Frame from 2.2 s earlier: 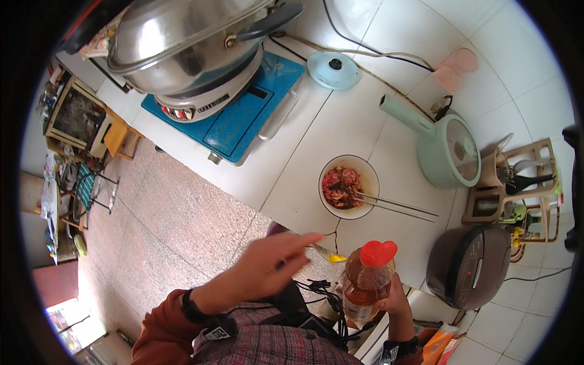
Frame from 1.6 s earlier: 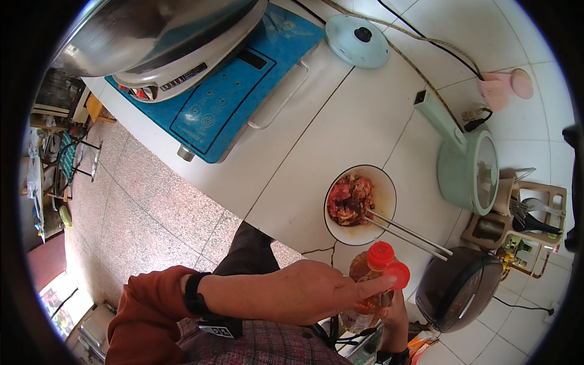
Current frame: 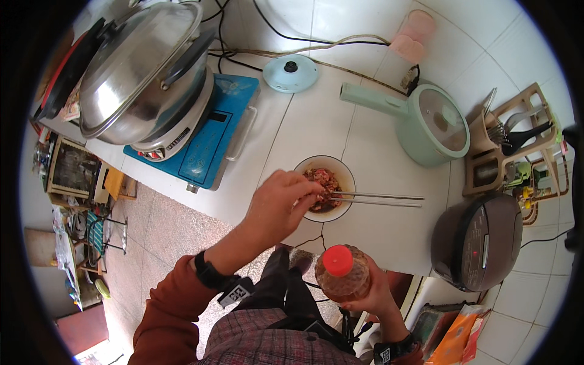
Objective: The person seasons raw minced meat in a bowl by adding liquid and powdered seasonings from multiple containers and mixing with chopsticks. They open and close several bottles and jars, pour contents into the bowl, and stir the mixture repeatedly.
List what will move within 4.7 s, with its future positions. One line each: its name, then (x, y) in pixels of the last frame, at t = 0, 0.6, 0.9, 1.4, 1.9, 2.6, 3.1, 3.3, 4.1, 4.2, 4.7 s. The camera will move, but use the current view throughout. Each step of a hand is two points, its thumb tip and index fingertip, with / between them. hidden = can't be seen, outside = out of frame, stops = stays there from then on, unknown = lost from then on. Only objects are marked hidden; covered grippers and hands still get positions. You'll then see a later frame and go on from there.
oil bottle with red flip cap: (343, 274) (351, 272) (347, 268) (336, 255) (332, 272) (326, 282) (274, 297) (244, 286) hidden hidden hidden
left hand: (311, 200)/(318, 189) (314, 188)/(322, 176) (316, 179)/(318, 174) (328, 212)/(332, 223) (316, 256)/(322, 254) (306, 282)/(324, 263) (253, 277)/(277, 276) (220, 269)/(243, 268) (204, 292)/(207, 288) (204, 291)/(207, 288) (197, 270)/(208, 267)
right hand: (338, 307)/(349, 253) (346, 304)/(355, 252) (343, 299)/(354, 248) (331, 286)/(346, 243) (323, 300)/(347, 251) (318, 314)/(334, 261) (276, 315)/(280, 270) (250, 306)/(249, 264) (268, 198)/(276, 188) (272, 197)/(281, 188) (273, 278)/(272, 267)

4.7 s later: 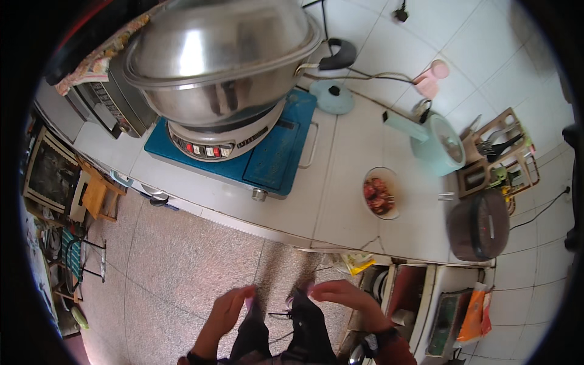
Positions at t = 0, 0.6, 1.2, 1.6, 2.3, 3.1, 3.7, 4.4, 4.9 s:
pair of metal chopsticks: (427, 196) (416, 198) (430, 201) (426, 192) (414, 195) (425, 194) (421, 193) (414, 198) (419, 196)
left hand: (242, 294)/(252, 289) (359, 203)/(344, 190) (352, 206)/(344, 188) stops
right hand: (322, 290)/(314, 281) (413, 194)/(409, 194) (422, 198)/(417, 196) (428, 185)/(420, 185) (417, 187)/(407, 191) (429, 184)/(419, 187) (423, 185)/(414, 187) (421, 189)/(412, 192) (419, 187)/(410, 189)

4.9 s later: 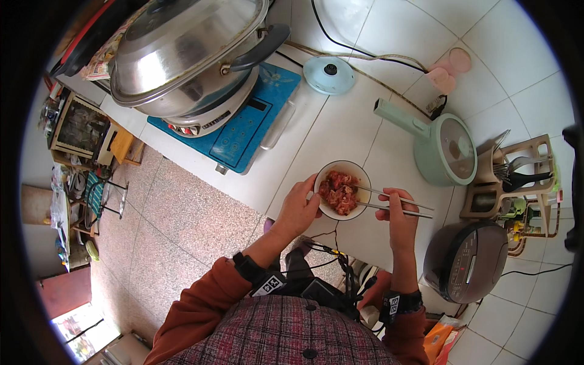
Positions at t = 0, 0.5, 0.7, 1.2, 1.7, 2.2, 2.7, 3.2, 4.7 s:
right hand: (395, 194)/(387, 192) (398, 193)/(389, 192) (387, 191)/(379, 189) (412, 195)/(401, 195) (402, 193)/(392, 194) (397, 189)/(387, 188) (404, 191)/(393, 192) (396, 194)/(387, 196) (395, 195)/(387, 194)

